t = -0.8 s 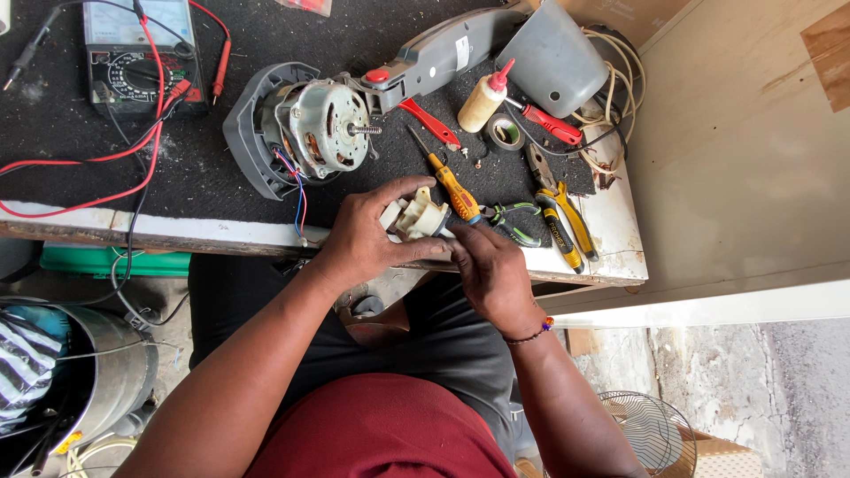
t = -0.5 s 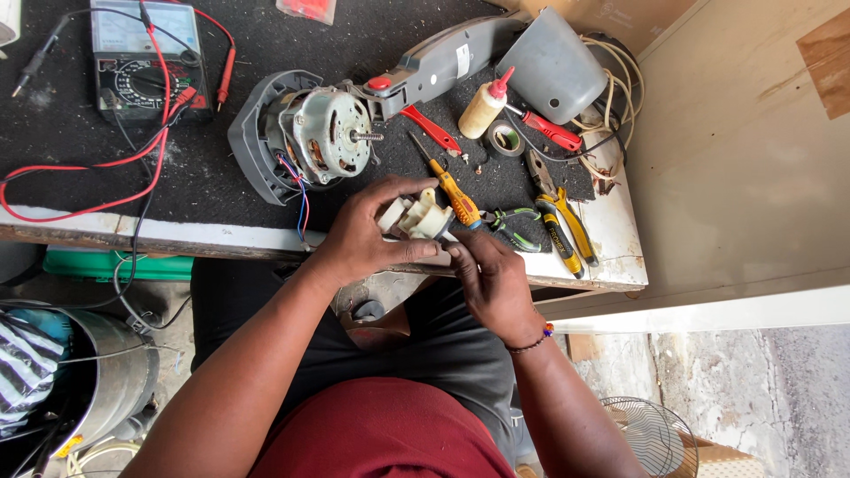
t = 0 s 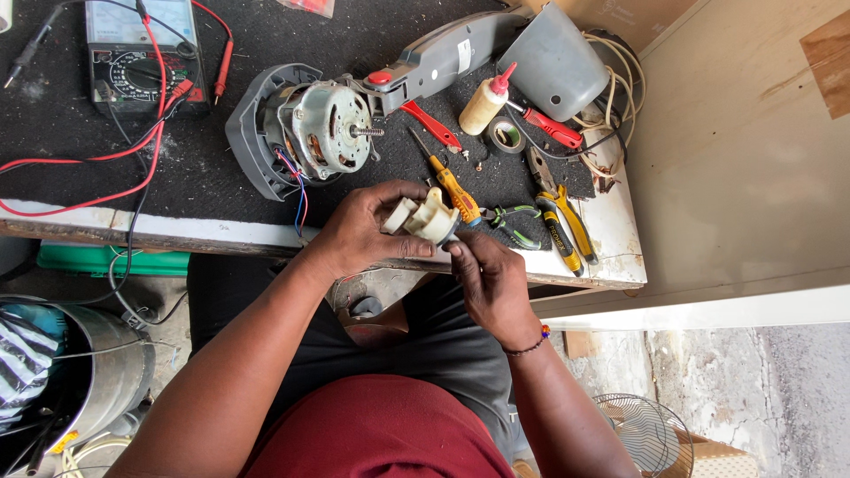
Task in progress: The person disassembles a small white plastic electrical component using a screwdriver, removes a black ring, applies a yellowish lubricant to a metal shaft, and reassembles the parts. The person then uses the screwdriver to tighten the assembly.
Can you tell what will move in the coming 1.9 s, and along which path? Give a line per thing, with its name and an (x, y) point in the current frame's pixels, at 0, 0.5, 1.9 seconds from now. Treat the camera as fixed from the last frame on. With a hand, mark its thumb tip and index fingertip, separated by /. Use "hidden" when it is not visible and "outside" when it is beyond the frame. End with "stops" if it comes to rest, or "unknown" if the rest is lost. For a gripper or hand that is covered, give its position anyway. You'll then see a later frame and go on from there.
right hand: (458, 246)/(446, 251) (452, 238)/(445, 267) (453, 239)/(447, 273)

